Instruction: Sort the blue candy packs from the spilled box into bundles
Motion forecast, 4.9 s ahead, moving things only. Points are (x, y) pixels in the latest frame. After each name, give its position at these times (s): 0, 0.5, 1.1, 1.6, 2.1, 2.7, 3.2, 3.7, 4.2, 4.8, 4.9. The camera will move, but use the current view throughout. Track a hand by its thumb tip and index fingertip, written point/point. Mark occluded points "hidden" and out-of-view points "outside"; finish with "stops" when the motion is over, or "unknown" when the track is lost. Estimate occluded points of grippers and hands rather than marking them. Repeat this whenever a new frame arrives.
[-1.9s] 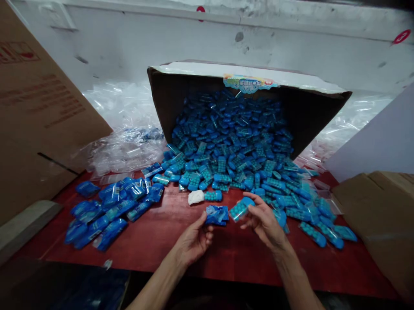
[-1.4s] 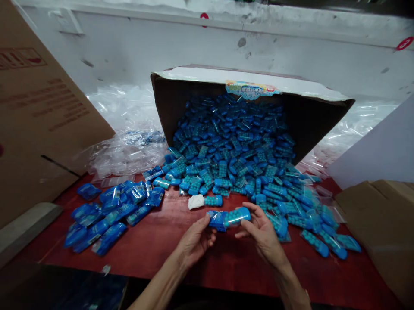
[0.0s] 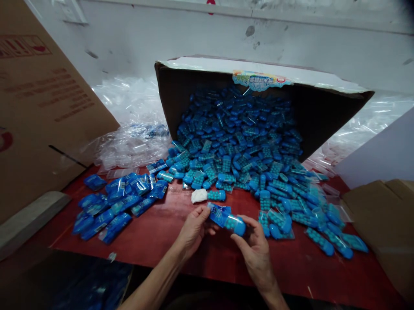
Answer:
blue printed wrapper bag: (218, 216) (220, 223) (221, 224) (222, 224) (153, 226) stops
blue blister candy pack: (234, 224) (226, 235) (227, 235) (228, 235) hidden hidden hidden hidden hidden hidden hidden
blue blister candy pack: (216, 195) (216, 195) (216, 195) (216, 195) (216, 195) (216, 195) (216, 195) (216, 195) (212, 195) (233, 194) (236, 199)
blue printed wrapper bag: hidden hidden hidden hidden (218, 213) (217, 213) (217, 215) (217, 211) (210, 212) stops
left hand: (211, 209)/(213, 213) (218, 219)/(224, 218) (224, 226)/(232, 226) (223, 226)/(230, 227) (181, 206)/(186, 204) (217, 218)/(217, 218) (218, 214)/(218, 218) (220, 209)/(220, 216) (203, 209)/(202, 214) (203, 206)/(202, 213) (204, 206)/(204, 213)
right hand: (236, 234)/(243, 219) (231, 239)/(232, 217) (231, 245)/(233, 217) (235, 245)/(233, 220) (227, 210)/(224, 207) (225, 219)/(221, 215) (224, 209)/(223, 213) (227, 205)/(226, 215) (215, 199)/(214, 195) (233, 198)/(232, 189) (234, 204)/(234, 194)

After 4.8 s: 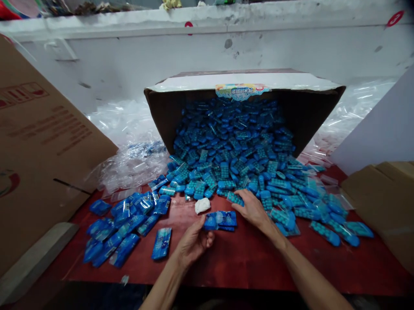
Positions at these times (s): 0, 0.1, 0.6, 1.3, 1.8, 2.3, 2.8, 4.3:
blue blister candy pack: (235, 200) (238, 205) (251, 207) (251, 207) (251, 207) (251, 207) (245, 208) (240, 221)
blue printed wrapper bag: (212, 221) (214, 221) (224, 220) (227, 220) (227, 219) (227, 220) (224, 218) (219, 216)
left hand: (207, 216)/(208, 223) (208, 216)/(210, 223) (223, 221)/(223, 229) (224, 221)/(224, 226) (224, 220)/(226, 227) (224, 222)/(225, 225) (217, 220)/(219, 225) (215, 217)/(218, 216)
right hand: (235, 204)/(234, 195) (237, 209)/(235, 199) (232, 215)/(230, 201) (232, 213)/(231, 204) (230, 211)/(230, 204) (232, 214)/(230, 205) (254, 217)/(247, 207) (246, 227)/(239, 219)

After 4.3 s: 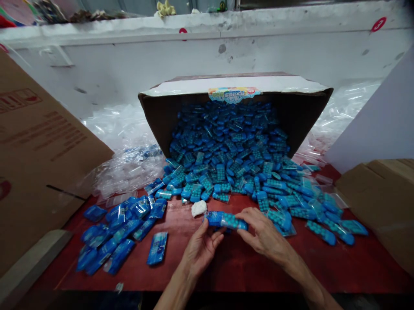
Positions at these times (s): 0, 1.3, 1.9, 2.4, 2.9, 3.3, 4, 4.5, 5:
blue blister candy pack: (234, 222) (234, 226) (237, 223) (234, 226) (233, 227) (234, 228) (235, 228) (233, 233) (243, 224)
right hand: (241, 228)/(234, 221) (241, 231)/(234, 223) (244, 230)/(238, 222) (242, 232)/(236, 225) (242, 234)/(236, 227) (243, 233)/(238, 227) (242, 233)/(236, 226) (240, 242)/(235, 234) (244, 227)/(242, 216)

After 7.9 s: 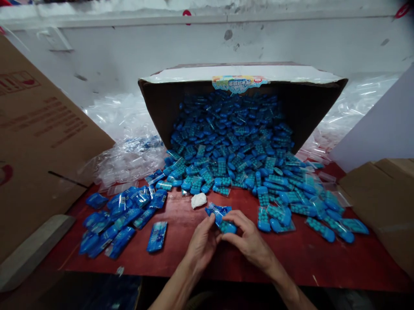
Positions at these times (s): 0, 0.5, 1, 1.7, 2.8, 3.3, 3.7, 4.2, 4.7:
blue printed wrapper bag: (217, 215) (219, 217) (220, 218) (218, 218) (221, 220) (218, 220) (213, 224) (169, 235) (152, 240)
left hand: (216, 216)/(220, 215) (219, 219)/(225, 217) (221, 221)/(228, 219) (219, 218)/(228, 221) (221, 222)/(228, 225) (220, 221)/(224, 228) (212, 223)/(218, 228) (135, 232)/(138, 225) (116, 205)/(116, 196)
right hand: (227, 234)/(223, 222) (224, 230)/(220, 205) (230, 223)/(226, 204) (230, 220)/(229, 204) (229, 230)/(229, 208) (229, 226)/(227, 211) (219, 232)/(217, 216) (173, 242)/(170, 227) (151, 256)/(151, 227)

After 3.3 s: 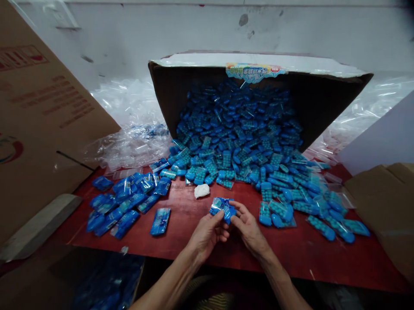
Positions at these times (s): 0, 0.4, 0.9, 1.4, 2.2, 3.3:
blue printed wrapper bag: (221, 209) (216, 212) (173, 220) (156, 223) (146, 231) hidden
pile of wrapped blue candy packs: (125, 201) (125, 201) (125, 201) (131, 204) (127, 214) (134, 206)
left hand: (223, 211)/(227, 218) (215, 212)/(220, 218) (140, 214)/(142, 208) (121, 188)/(121, 179) (122, 210)/(124, 198) (123, 191)/(128, 181)
right hand: (232, 216)/(230, 202) (222, 221)/(221, 205) (176, 227)/(173, 212) (153, 238)/(154, 211) (146, 249)/(139, 225) (143, 204)/(143, 188)

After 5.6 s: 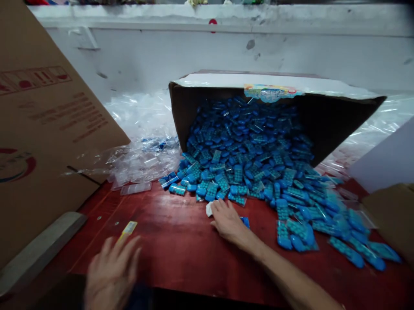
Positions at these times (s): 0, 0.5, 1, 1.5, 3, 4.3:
blue printed wrapper bag: (245, 222) (245, 222) (245, 222) (245, 222) (235, 220) (242, 218)
left hand: (148, 249)/(151, 236) (221, 215)/(216, 198) (235, 234)/(230, 215) (234, 228)/(233, 213) (238, 218)/(234, 225) (248, 219)/(243, 225)
right hand: (213, 223)/(209, 207) (257, 221)/(250, 210) (238, 222)/(232, 217) (246, 204)/(242, 200) (243, 214)/(240, 218) (252, 216)/(248, 220)

